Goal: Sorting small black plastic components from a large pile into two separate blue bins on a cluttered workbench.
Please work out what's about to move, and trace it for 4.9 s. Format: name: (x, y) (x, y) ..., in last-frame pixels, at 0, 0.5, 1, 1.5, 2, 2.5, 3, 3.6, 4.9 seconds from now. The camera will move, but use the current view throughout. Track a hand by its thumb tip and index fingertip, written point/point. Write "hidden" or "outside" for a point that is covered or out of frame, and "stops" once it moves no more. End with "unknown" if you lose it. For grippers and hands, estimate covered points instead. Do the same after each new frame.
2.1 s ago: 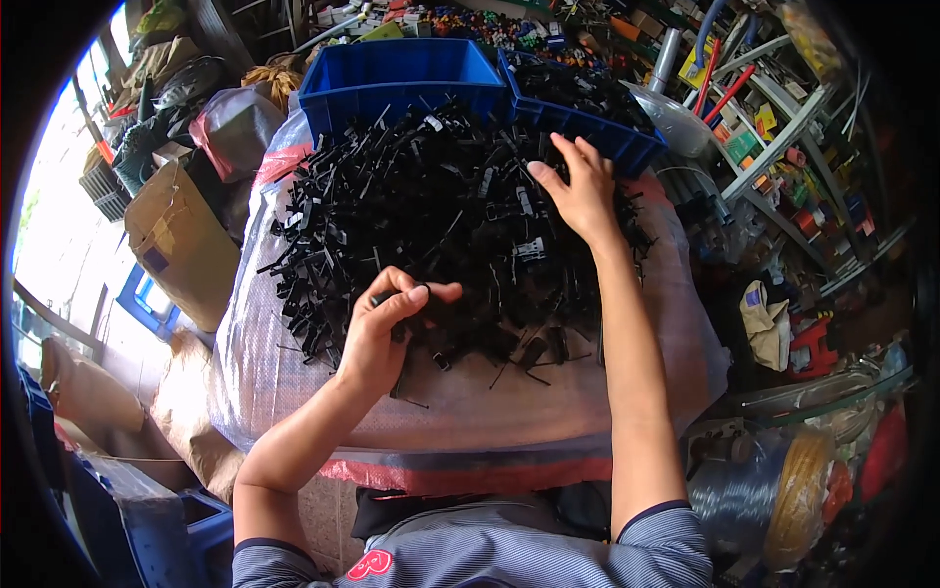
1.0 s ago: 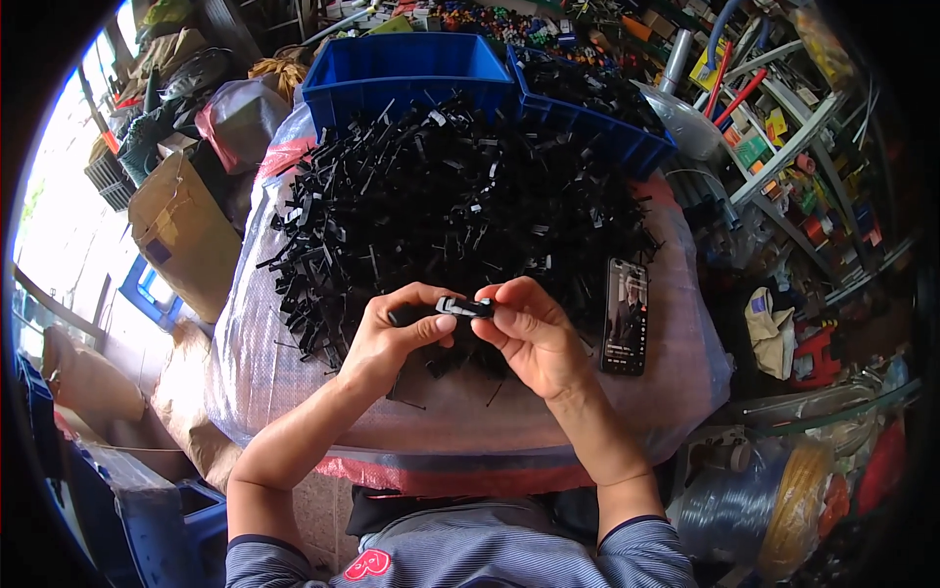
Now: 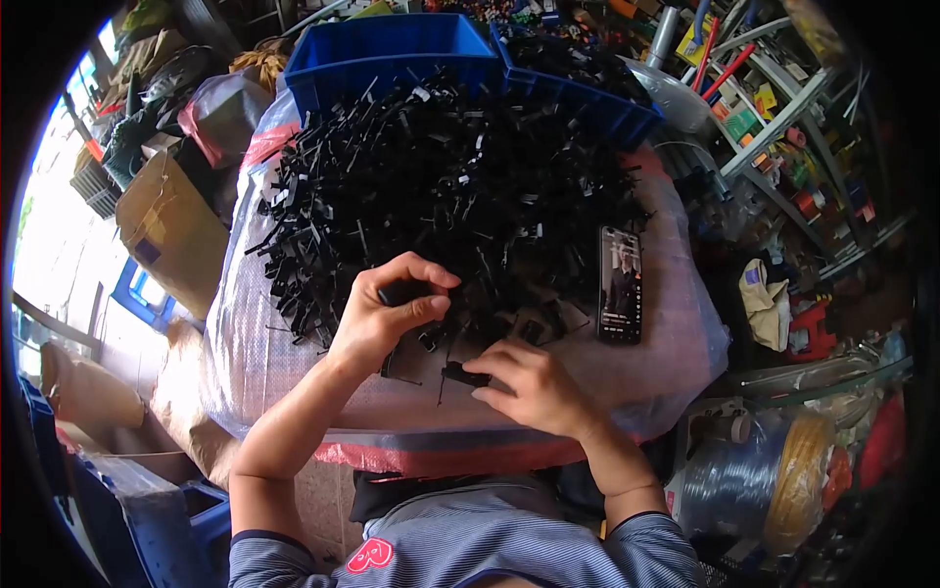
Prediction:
bunch of small black plastic parts: (399, 293) (401, 291) (398, 306) (412, 345) (381, 294) (420, 328) (363, 282) (398, 324) (399, 318)
black plastic component with thin stem: (466, 375) (444, 272) (447, 286) (457, 309) hidden hidden hidden hidden hidden
small black plastic component: hidden hidden hidden hidden hidden (469, 318) (409, 278) hidden hidden
small black plastic component: hidden hidden hidden hidden hidden hidden hidden (462, 254) (450, 299)
left hand: (448, 303)/(447, 286) (436, 290)/(457, 281) (451, 304)/(439, 296) (449, 326)/(448, 305) (436, 291)/(429, 287) (464, 327)/(450, 313) (424, 285)/(401, 281) (423, 280)/(446, 266) (448, 323)/(439, 302)
right hand: (480, 392)/(473, 364) (468, 296)/(464, 273) (495, 285)/(495, 258) (470, 306)/(457, 298) (463, 338)/(459, 276) (464, 327)/(461, 292) (460, 252)/(439, 216) (477, 271)/(478, 244) (465, 301)/(458, 289)

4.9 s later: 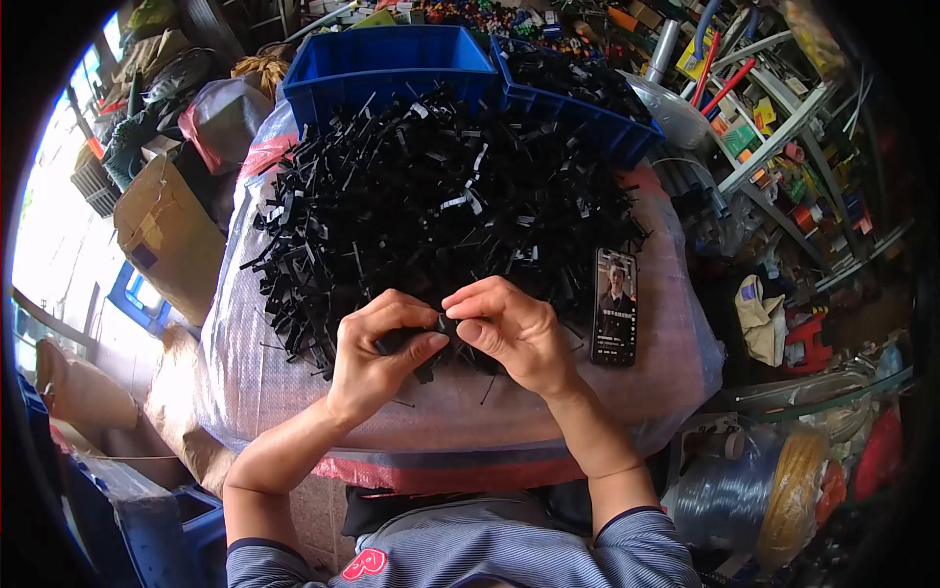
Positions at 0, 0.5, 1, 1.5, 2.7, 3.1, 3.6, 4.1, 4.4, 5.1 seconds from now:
bunch of small black plastic parts: (394, 340) (375, 308) (397, 325) (397, 326) (632, 139) hidden hidden hidden hidden hidden
small black plastic component: (445, 322) (424, 299) hidden hidden hidden hidden hidden hidden hidden hidden
left hand: (443, 345)/(434, 324) (427, 315)/(420, 308) (443, 330)/(436, 327) (440, 331)/(433, 327) (445, 365)/(441, 301) (420, 348)/(418, 299) (419, 349)/(425, 308) (426, 343)/(434, 308) (421, 350)/(431, 317) (430, 327)/(435, 290)
right hand: (460, 325)/(453, 313) (460, 363)/(451, 314) (451, 340)/(445, 301) (447, 343)/(443, 305) (658, 124)/(632, 120) (633, 89)/(636, 81) (650, 102)/(646, 95) (655, 108)/(655, 106) (659, 131)/(654, 117) (525, 239)/(524, 211)

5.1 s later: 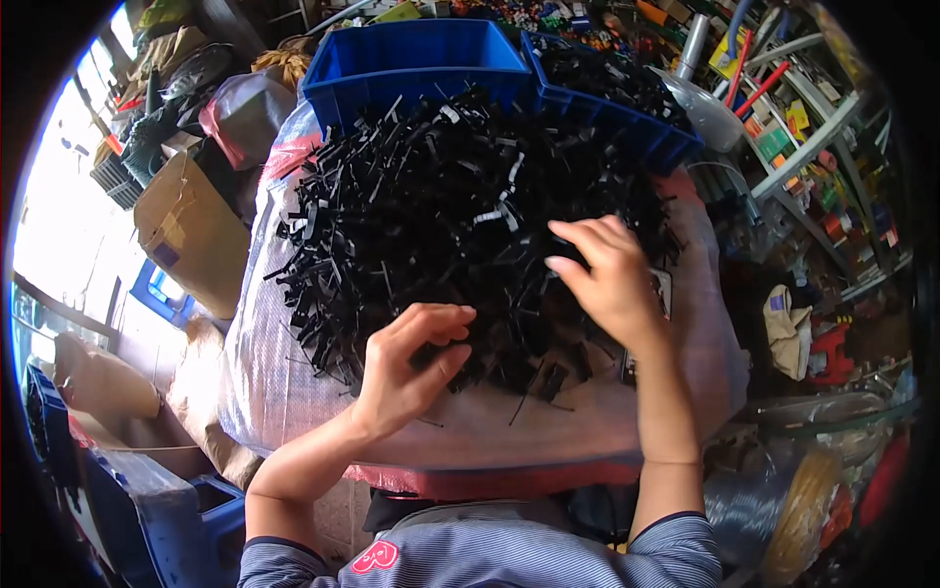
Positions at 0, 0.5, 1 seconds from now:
small black plastic component: hidden (453, 316) (471, 327)
left hand: (460, 351)/(466, 314) (456, 330)/(455, 318) (461, 344)/(464, 316)
right hand: (561, 258)/(561, 228) (485, 334)/(477, 314) (503, 332)/(499, 312)

